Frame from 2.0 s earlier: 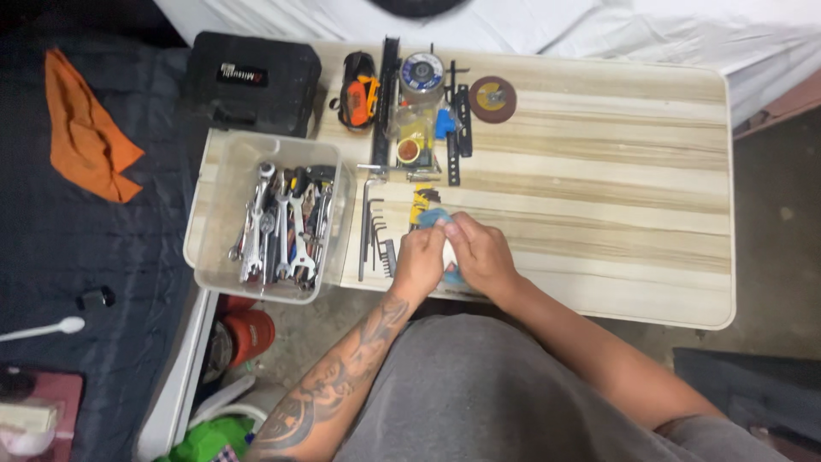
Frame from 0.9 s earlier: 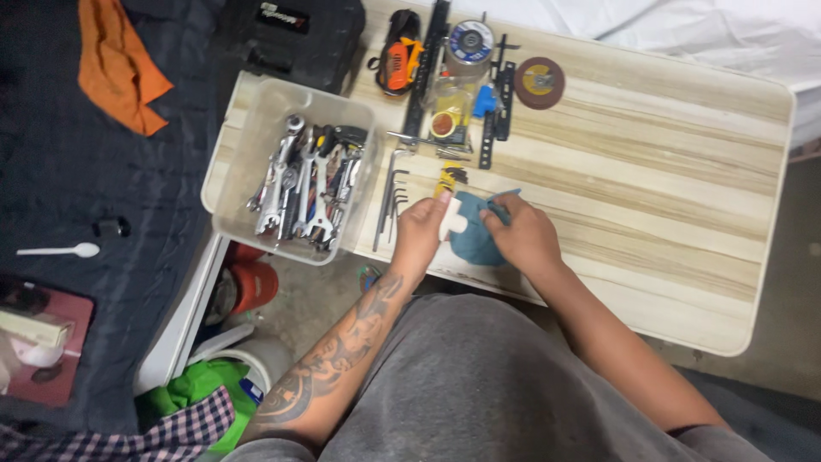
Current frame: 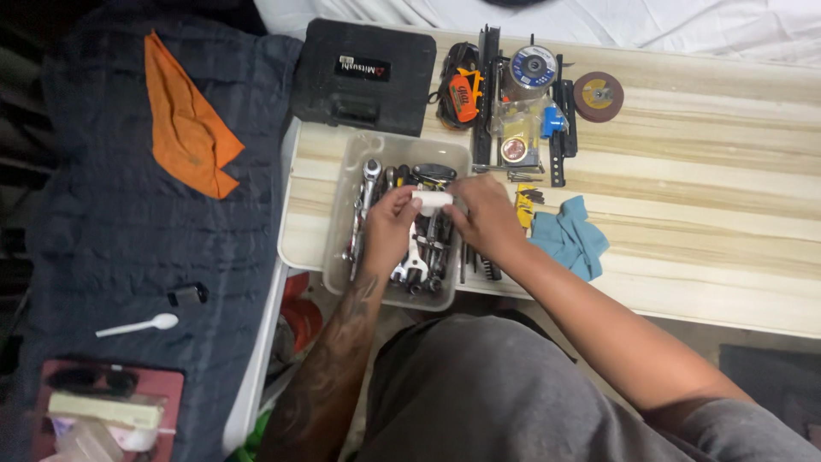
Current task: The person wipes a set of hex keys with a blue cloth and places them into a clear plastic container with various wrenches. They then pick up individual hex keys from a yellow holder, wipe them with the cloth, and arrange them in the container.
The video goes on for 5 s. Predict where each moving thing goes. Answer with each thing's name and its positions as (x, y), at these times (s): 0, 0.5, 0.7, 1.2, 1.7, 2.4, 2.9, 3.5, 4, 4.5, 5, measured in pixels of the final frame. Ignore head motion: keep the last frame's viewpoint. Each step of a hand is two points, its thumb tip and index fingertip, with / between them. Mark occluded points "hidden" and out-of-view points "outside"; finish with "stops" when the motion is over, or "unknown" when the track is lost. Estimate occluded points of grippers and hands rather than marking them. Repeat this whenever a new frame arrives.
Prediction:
blue cloth: (568, 240) (568, 240) (568, 240) (568, 240) (568, 240) (568, 240) (568, 240) (561, 239) (530, 222) (545, 220) (536, 228)
white pipe tee fitting: (432, 201) (439, 183) (438, 182) (430, 175) (437, 173) (446, 171) stops
blue pipe tee fitting: (552, 121) (552, 121) (552, 121) (552, 121) (552, 121) (554, 131) (559, 160) (524, 221) (523, 219) (522, 217) hidden
left hand: (419, 201)/(418, 189) (429, 171)/(429, 172) (430, 167)/(422, 176) (439, 178)/(421, 175) (489, 178)/(488, 169) (558, 175)/(551, 161) (555, 170)/(548, 169) (526, 218)/(523, 209) (507, 194)/(539, 214) (524, 227)/(533, 219) (505, 222)/(521, 222)
right hand: (446, 210)/(451, 192) (443, 228)/(445, 198) (441, 229)/(443, 202) (438, 230)/(442, 199) (510, 208)/(512, 193) (552, 154)/(551, 142) (583, 174)/(571, 165) (582, 235)/(581, 224) (539, 215)/(549, 212) (563, 198)/(552, 203) (525, 228)/(541, 227)

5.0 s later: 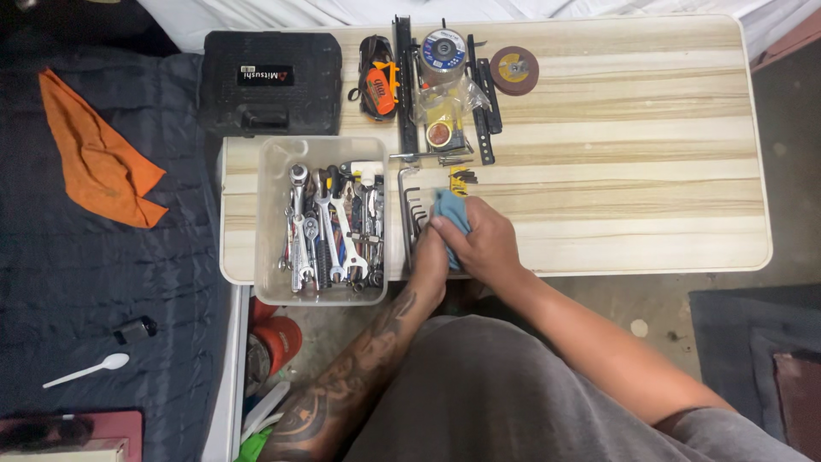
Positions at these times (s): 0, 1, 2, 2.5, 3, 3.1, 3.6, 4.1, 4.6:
blue cloth: (452, 218) (429, 232) (447, 234) (448, 211) (459, 202) (455, 213) (459, 215) (459, 215) (461, 205)
blue pipe tee fitting: hidden hidden (424, 213) (427, 214) (431, 214) (417, 210) (323, 187) (333, 174) (333, 172)
left hand: (429, 216)/(449, 213) (428, 217)/(425, 219) (407, 197)/(426, 198) (433, 214)/(447, 209) (428, 219)/(433, 231) (419, 221)/(410, 223) (327, 192)/(313, 198) (341, 178)/(321, 183) (399, 181)/(389, 174)
right hand: (436, 220)/(454, 216) (433, 259)/(433, 231) (440, 244)/(439, 226) (441, 226)/(454, 200) (463, 198)/(478, 182) (454, 208)/(477, 184) (365, 237)/(362, 216) (368, 242)/(369, 230) (452, 241)/(454, 205)

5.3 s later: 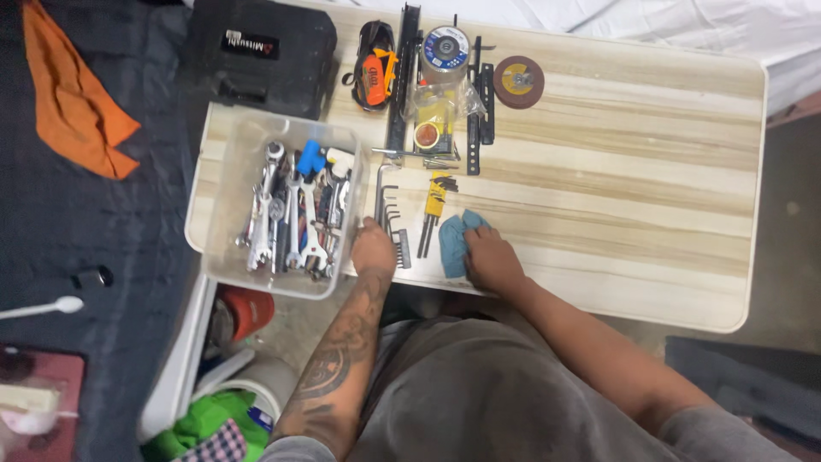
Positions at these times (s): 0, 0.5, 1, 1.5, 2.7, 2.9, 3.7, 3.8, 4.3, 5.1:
blue cloth: (457, 241) (475, 258) (482, 224) (518, 179) (487, 270) (537, 206) (513, 208) (512, 207) (523, 195) (539, 193)
large silver hex key: (378, 205) (388, 220) (466, 215) (614, 180) (469, 183) (500, 189) (530, 240) (529, 242) (527, 278) (554, 220)
left hand: (376, 235)/(371, 228) (382, 238)/(371, 231) (424, 228)/(420, 222) (499, 218)/(504, 232) (420, 129)/(436, 141) (464, 166)/(467, 182) (485, 224)/(469, 247) (486, 230)/(470, 258) (498, 227)/(494, 263) (504, 240)/(501, 265)
right hand: (466, 259)/(468, 241) (481, 265)/(485, 242) (497, 212)/(481, 204) (534, 149)/(520, 146) (474, 264)/(470, 264) (530, 210)/(531, 197) (511, 224)/(512, 215) (508, 216)/(519, 203) (549, 175)/(532, 172) (565, 167)/(546, 165)

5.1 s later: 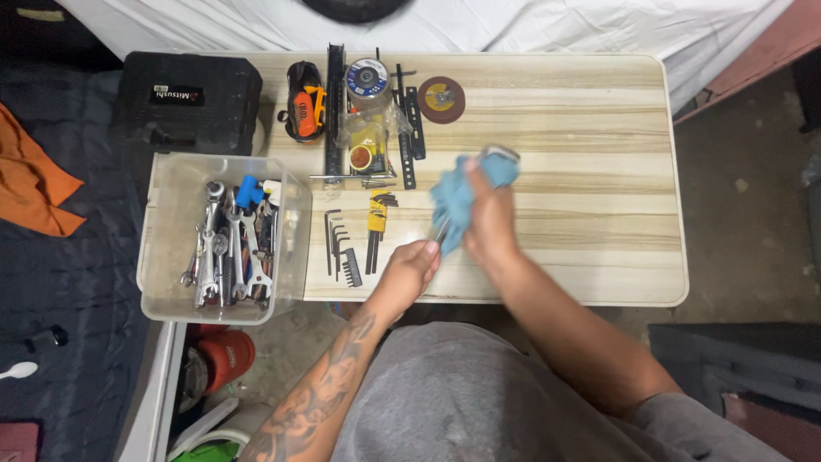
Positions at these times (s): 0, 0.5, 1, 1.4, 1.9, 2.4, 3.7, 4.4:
blue cloth: (462, 195) (433, 222) (444, 238) (444, 238) (444, 238) (444, 238) (409, 250) (399, 193)
large silver hex key: (455, 212) (404, 189) (341, 197) (223, 217) (215, 225) (215, 227) (211, 245) (211, 245)
long dark hex key: (327, 243) (327, 243) (327, 243) (327, 243) (327, 243) (327, 243) (327, 243) (389, 229)
left hand: (434, 242)/(436, 267) (392, 233)/(397, 261) (344, 246)/(352, 273) (234, 269)/(230, 272) (224, 274)/(228, 271) (227, 261)/(229, 261) (335, 249)/(329, 244) (386, 227)/(389, 218)
right hand: (470, 165)/(457, 167) (422, 220)/(439, 211) (341, 213)/(345, 210) (233, 226)/(246, 227) (214, 237)/(228, 239) (215, 243)/(227, 240) (417, 259)/(413, 241) (398, 189)/(412, 169)

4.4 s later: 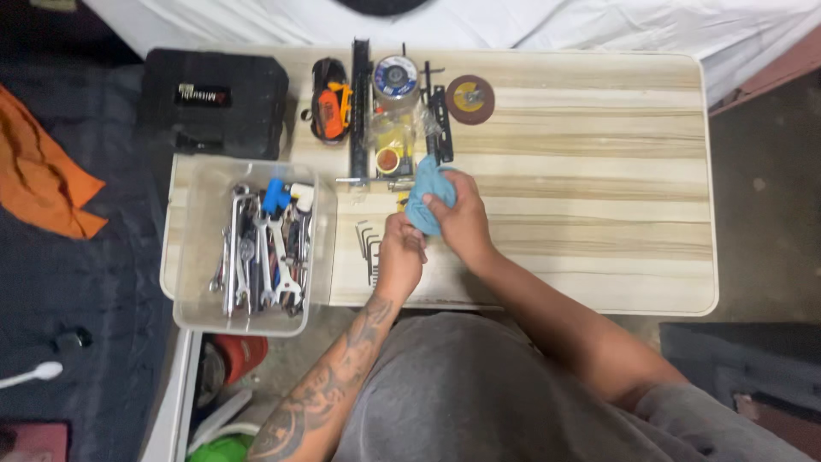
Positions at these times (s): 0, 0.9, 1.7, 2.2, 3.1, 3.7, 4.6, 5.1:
blue cloth: (428, 196) (477, 193) (449, 223) (450, 238) (429, 219) (429, 225) (437, 237) (436, 248)
long dark hex key: (419, 235) (426, 208) (455, 265) (460, 275) (420, 268) (417, 251) (421, 206) (408, 233)
left hand: (413, 231)/(417, 222) (420, 227)/(428, 224) (441, 222)/(438, 196) (440, 219)/(432, 216) (418, 217)/(428, 235) (416, 231)/(423, 247) (417, 213)/(424, 206) (399, 204)/(404, 209)
right hand: (429, 194)/(444, 173) (495, 170)/(474, 170) (458, 178)/(430, 214) (455, 194)/(429, 222) (428, 215)/(429, 212) (428, 233)/(432, 210) (428, 213)/(415, 208) (419, 251)/(420, 244)

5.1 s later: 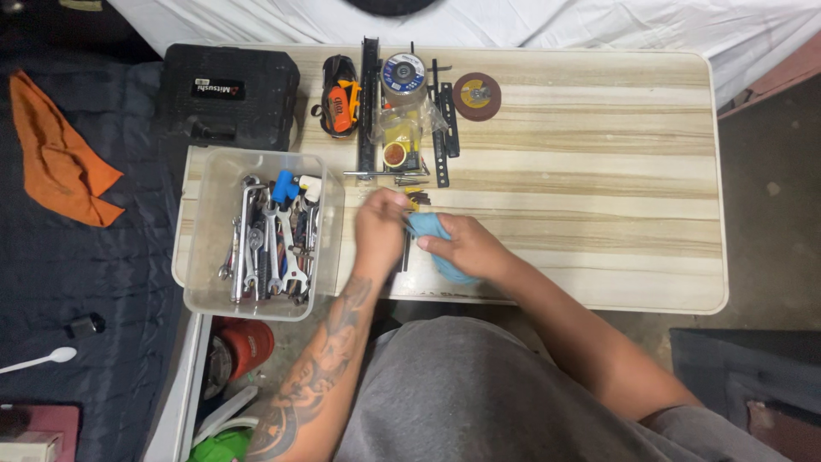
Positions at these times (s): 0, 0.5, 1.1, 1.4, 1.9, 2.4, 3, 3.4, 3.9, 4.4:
blue cloth: (437, 241) (455, 257) (481, 215) (479, 211) (512, 190) (472, 224) (465, 245) (441, 196) (441, 217) (452, 222)
long dark hex key: (409, 225) (421, 225) (441, 216) (454, 231) (450, 204) (449, 223) (414, 201) (410, 205) (407, 211) (404, 215)
left hand: (401, 198)/(406, 202) (418, 194)/(421, 200) (410, 220)/(412, 222) (447, 234)/(450, 242) (419, 226)/(426, 233) (434, 230)/(436, 240) (427, 211)/(438, 216) (445, 235)/(449, 248) (429, 234)/(443, 246) (400, 234)/(404, 238)
right hand: (419, 243)/(421, 237) (433, 226)/(432, 237) (493, 180)/(483, 183) (481, 182)/(470, 196) (541, 151)/(518, 160) (470, 189)/(457, 196) (461, 222)/(454, 226) (427, 209)/(446, 200) (459, 178)/(434, 195) (439, 212)/(459, 195)

